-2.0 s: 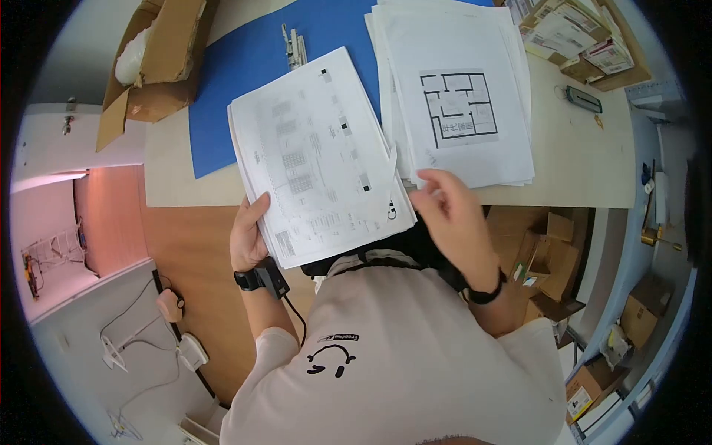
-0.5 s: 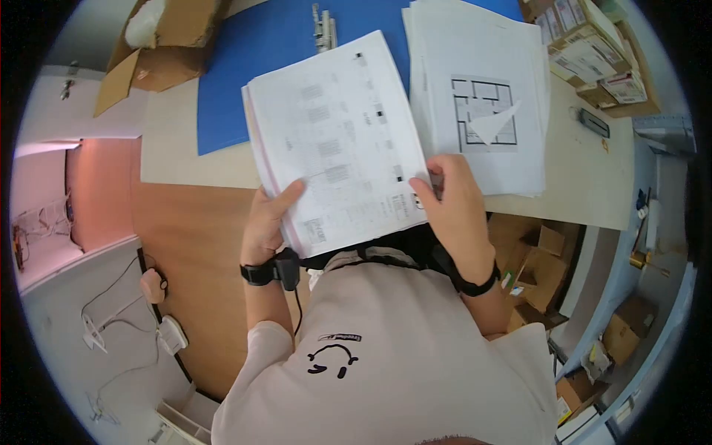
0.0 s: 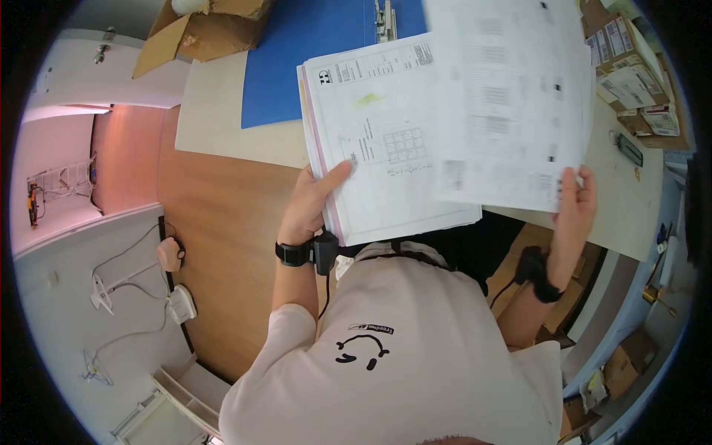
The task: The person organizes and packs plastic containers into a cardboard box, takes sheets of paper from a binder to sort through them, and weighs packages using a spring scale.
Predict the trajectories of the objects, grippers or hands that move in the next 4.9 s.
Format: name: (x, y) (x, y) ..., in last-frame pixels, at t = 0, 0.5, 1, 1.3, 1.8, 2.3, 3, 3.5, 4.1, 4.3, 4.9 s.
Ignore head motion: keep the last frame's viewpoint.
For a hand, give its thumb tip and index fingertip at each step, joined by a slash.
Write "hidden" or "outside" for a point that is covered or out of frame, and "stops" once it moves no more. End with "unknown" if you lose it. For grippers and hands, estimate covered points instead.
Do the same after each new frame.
stack of printed papers: (385, 142) (393, 141) (384, 142) (383, 143) (377, 145) (380, 144) (377, 143) (344, 164) (376, 144) (376, 143) (341, 158)
white sheet with gray blocks diagram: (510, 98) (532, 119) (533, 115) (533, 115) (533, 115) (533, 115) hidden hidden hidden hidden hidden
white sheet with yellow highlight: (384, 139) (397, 139) (393, 140) (394, 139) (561, 102) (540, 99) (540, 99) (540, 99) hidden hidden hidden
pink printed form: hidden hidden hidden hidden (381, 144) (383, 144) (383, 143) (416, 126) (532, 103) (514, 186) (514, 186)
white sheet with faint writing: hidden hidden hidden hidden hidden hidden hidden (334, 170) (379, 143) (379, 142) (439, 112)
left hand: (347, 163)/(350, 151) (345, 169)/(348, 153) (338, 174)/(341, 156) (339, 173)/(340, 157) (328, 172)/(337, 157) (328, 174)/(335, 157) (322, 165)/(335, 158) stops
right hand: (565, 167)/(562, 166) (559, 180)/(573, 176) (456, 208)/(472, 183) (453, 207)/(468, 185) (580, 180)/(577, 180) (473, 206)/(485, 195) (451, 206)/(462, 193) (502, 188)/(506, 189) (567, 177)/(582, 171) (475, 206)/(489, 190) (514, 188)/(517, 193)

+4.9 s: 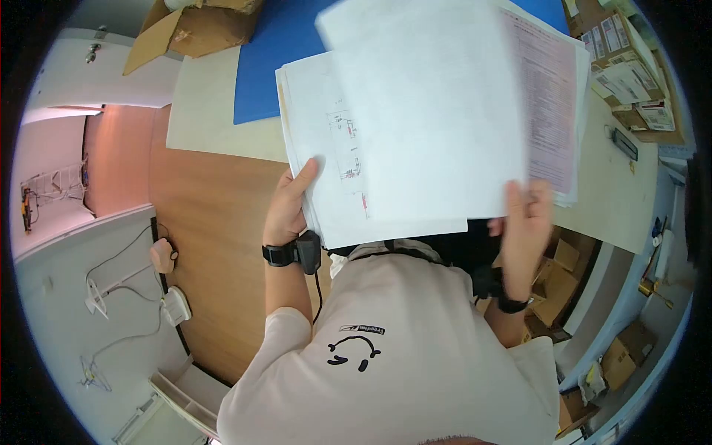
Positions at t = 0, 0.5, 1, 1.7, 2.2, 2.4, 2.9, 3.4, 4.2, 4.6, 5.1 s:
stack of printed papers: (334, 154) (368, 140) (369, 140) (367, 142) (369, 138) (363, 140) (365, 140) (368, 138) (344, 148) (368, 141) (374, 138)
white sheet with faint writing: (434, 106) (533, 95) (531, 104) hidden hidden hidden hidden hidden hidden hidden hidden
white sheet with red-marked sketch: (332, 150) (373, 139) (377, 139) (528, 98) (532, 105) (532, 105) hidden hidden hidden hidden hidden
gray photocopied plan sheet: hidden hidden hidden (371, 139) (374, 138) (374, 137) (540, 99) (532, 96) (532, 96) hidden hidden
white sheet with shaded rectangle: hidden hidden hidden hidden hidden hidden (368, 139) (370, 138) (466, 117) (523, 92) (523, 96)
white drawing sheet with black square: hidden hidden hidden hidden hidden hidden hidden hidden (344, 146) (371, 141) (380, 137)
left hand: (311, 160)/(326, 153) (314, 160)/(327, 153) (316, 160)/(327, 153) (312, 161)/(325, 155) (308, 161)/(325, 151) (311, 161)/(325, 153) (302, 158)/(324, 151) (302, 158)/(324, 150) (304, 160)/(325, 153) (289, 158)/(318, 145) (292, 152)/(319, 141)
right hand: (511, 183)/(514, 188) (569, 165)/(581, 171) (450, 211)/(466, 207) (572, 173)/(574, 172) (455, 206)/(467, 198) (448, 206)/(462, 207) (579, 172)/(577, 180) (575, 169)/(584, 174) (552, 180)/(550, 191) (563, 173)/(570, 176) (449, 214)/(465, 195)

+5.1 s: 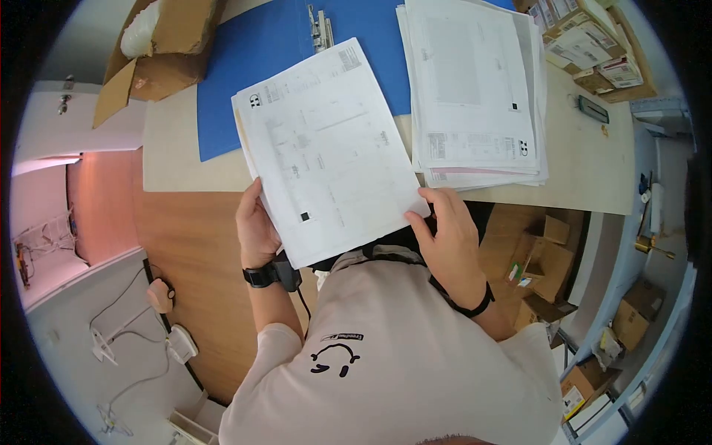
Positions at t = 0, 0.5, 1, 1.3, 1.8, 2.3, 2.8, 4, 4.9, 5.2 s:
stack of printed papers: (330, 154) (326, 152) (320, 152) (311, 145) (309, 134) (379, 127) (318, 114) (333, 119) hidden hidden
white drawing sheet with black square: (333, 152) (327, 153) (324, 151) (326, 135) (474, 89) (506, 86) hidden hidden hidden hidden
white technical drawing sheet: hidden hidden hidden hidden (314, 132) (391, 126) (488, 88) hidden hidden hidden
tan printed sheet: hidden hidden hidden hidden (217, 147) (296, 129) (325, 121) (464, 93) (540, 100) (539, 84)
left hand: (255, 181)/(279, 165) (265, 178)/(266, 160) (267, 180)/(268, 159) (254, 185)/(254, 163) (250, 181)/(247, 157) (328, 154)/(315, 125) (285, 156)/(278, 132) (288, 145)/(301, 130) (435, 111)/(398, 67) (453, 89)/(409, 56)
right hand: (412, 215)/(424, 194) (409, 221)/(424, 188) (398, 215)/(410, 182) (426, 204)/(428, 181) (539, 157)/(551, 149) (479, 181)/(490, 167) (550, 152)/(545, 149) (520, 156)/(519, 149) (544, 127)/(550, 120) (528, 93)/(535, 85)

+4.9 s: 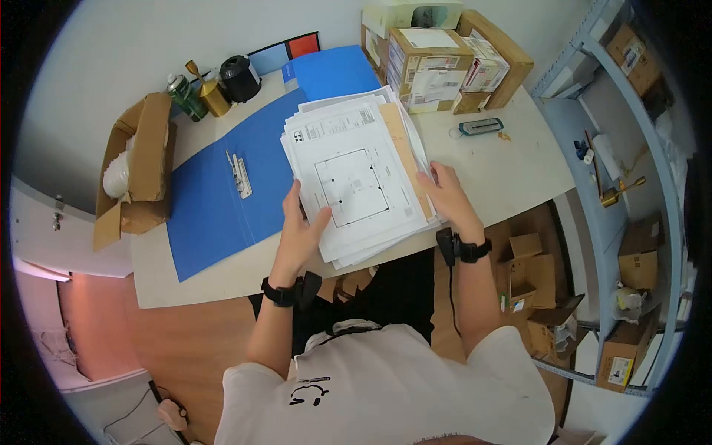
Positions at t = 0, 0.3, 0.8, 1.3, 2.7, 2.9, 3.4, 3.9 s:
thick pile of floor plan papers: (362, 178) (359, 176) (355, 193) (359, 227) (324, 171) (320, 170) (313, 161) (326, 169)
tan printed sheet: (405, 156) (401, 143) (402, 163) (423, 203) hidden hidden hidden hidden
left hand: (321, 207)/(290, 184) (322, 187)/(295, 173) (316, 188)/(311, 179) (308, 203)/(309, 189) (274, 198)/(244, 162) (274, 200)/(230, 160) (269, 188)/(209, 154) (271, 193)/(244, 165)
right hand: (422, 174)/(432, 164) (399, 154)/(410, 142) (392, 185)/(389, 168) (395, 244)/(388, 223) (375, 177)/(372, 143) (371, 183)/(373, 149) (371, 170)/(397, 118) (367, 185)/(369, 149)

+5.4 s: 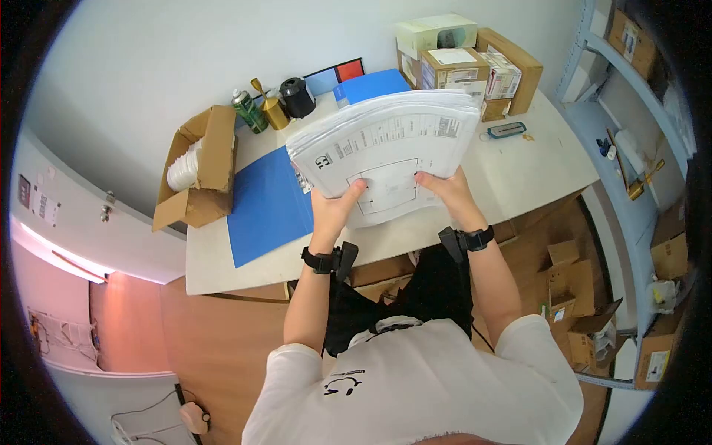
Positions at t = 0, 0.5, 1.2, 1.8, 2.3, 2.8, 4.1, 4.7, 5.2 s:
thick pile of floor plan papers: (385, 154) (380, 158) (348, 158) (352, 183) (360, 219) (362, 221) (359, 223) stops
blue binder with metal clamp: (278, 200) (278, 200) (278, 200) (265, 205) (277, 229) (285, 235) (291, 218) (285, 238) (290, 243)
left hand: (362, 182)/(351, 168) (370, 211)/(366, 198) (300, 175)/(283, 162) (306, 192)/(294, 177) (311, 222)/(299, 198) (313, 222)/(302, 198) (316, 214)/(308, 193) (317, 231)/(308, 207) (316, 233)/(304, 208)
right hand: (414, 177)/(415, 159) (410, 204)/(411, 191) (381, 174)/(376, 161) (387, 199)/(383, 187) (395, 246)/(393, 233) (397, 253)/(394, 236) (392, 257)/(385, 240) (391, 253)/(383, 235) (388, 248)/(385, 222)

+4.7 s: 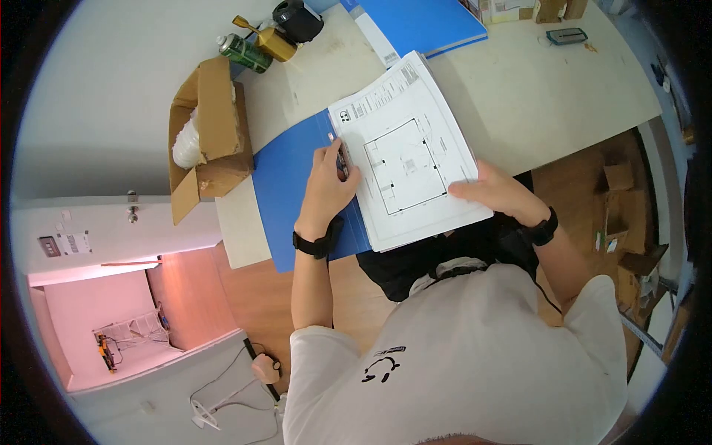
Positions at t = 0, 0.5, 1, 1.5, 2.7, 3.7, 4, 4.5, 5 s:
thick pile of floor plan papers: (407, 156) (400, 156) (398, 157) (397, 157) (392, 158) (373, 166) (373, 164) (367, 156) (371, 158)
blue binder with metal clamp: (317, 187) (326, 189) (332, 188) stops
left hand: (355, 169)/(338, 141) (354, 172)/(333, 144) (359, 166)/(328, 139) (367, 199)/(325, 157) (397, 250)/(362, 205) (405, 241)/(376, 210) (404, 242)/(375, 210) (405, 240)/(379, 217) (403, 240)/(380, 226)
right hand: (452, 190)/(439, 164) (448, 183)/(438, 147) (447, 143)/(454, 134) (455, 154)/(455, 129) (471, 216)/(455, 178) (322, 145)/(316, 144) (320, 180)/(314, 179) (354, 209)/(340, 204) (363, 220)/(351, 212)

